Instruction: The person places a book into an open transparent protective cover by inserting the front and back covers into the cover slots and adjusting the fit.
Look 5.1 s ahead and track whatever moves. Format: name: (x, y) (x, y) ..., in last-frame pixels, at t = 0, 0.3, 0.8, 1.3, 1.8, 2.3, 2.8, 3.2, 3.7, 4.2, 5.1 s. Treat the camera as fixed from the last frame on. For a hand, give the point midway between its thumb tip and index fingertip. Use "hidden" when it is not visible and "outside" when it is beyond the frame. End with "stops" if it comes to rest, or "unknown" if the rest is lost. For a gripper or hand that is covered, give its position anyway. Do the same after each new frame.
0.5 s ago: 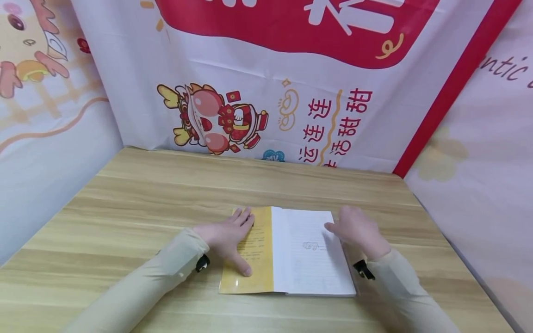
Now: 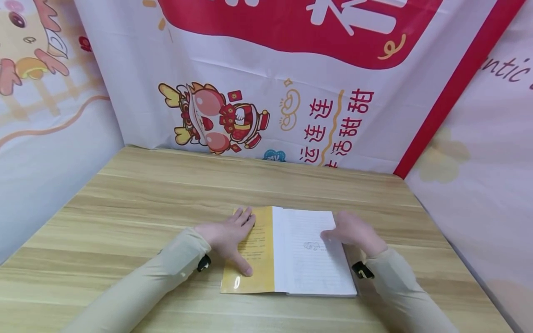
yellow paperback book: (286, 251) (285, 251) (286, 249) (286, 248) (283, 246) (283, 246) (284, 248) (281, 247) (279, 244) (277, 242) (274, 240)
left hand: (250, 243) (250, 244) (250, 243) (249, 242) (260, 225) (299, 195) (312, 204) (300, 206) (276, 196) (249, 200) (254, 194)
right hand: (322, 231) (327, 233) (326, 229) (325, 231) (322, 224) (314, 221) (317, 225) (328, 207) (330, 218) (323, 219) (304, 213)

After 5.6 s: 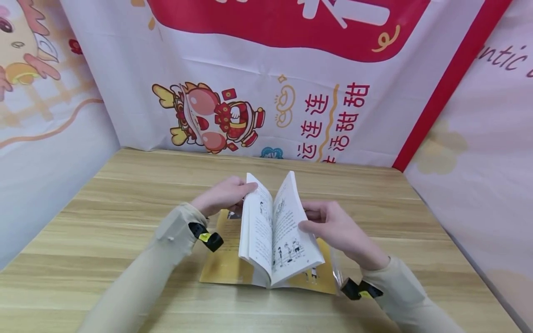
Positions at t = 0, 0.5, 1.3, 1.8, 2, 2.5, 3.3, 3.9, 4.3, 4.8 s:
left hand: (254, 192) (264, 190) (267, 208) (260, 207) (254, 206) (240, 206) (224, 213) (221, 221) stops
right hand: (290, 215) (279, 217) (264, 222) (264, 226) (268, 226) (287, 222) (306, 216) (308, 207) (306, 208) (305, 213)

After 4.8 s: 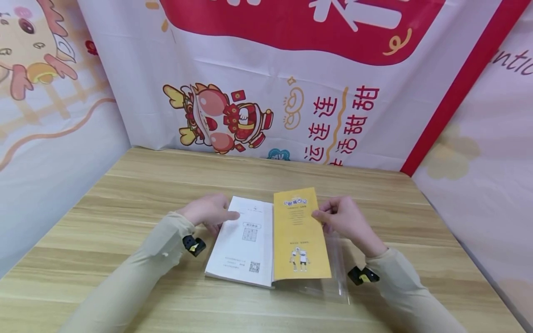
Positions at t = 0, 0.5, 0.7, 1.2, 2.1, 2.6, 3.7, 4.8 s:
yellow paperback book: (270, 238) (266, 237) (264, 237) (263, 238) (261, 239) stops
left hand: (230, 217) (226, 214) (229, 213) (245, 204) (259, 210) (261, 214) (271, 225) (277, 232)
right hand: (312, 215) (309, 215) (307, 216) (305, 216) (298, 222) (295, 222) (287, 221) (288, 223)

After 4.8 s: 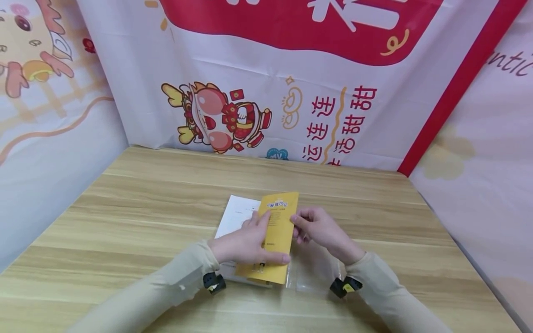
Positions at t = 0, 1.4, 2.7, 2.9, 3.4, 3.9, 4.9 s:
left hand: (276, 230) (279, 241) (278, 240) stops
right hand: (286, 222) (307, 236) (305, 244) unknown

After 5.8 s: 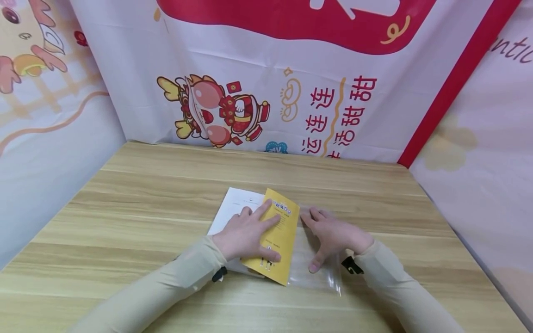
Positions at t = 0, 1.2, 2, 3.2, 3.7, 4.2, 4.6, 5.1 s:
left hand: (277, 235) (276, 236) (280, 237) (261, 239) stops

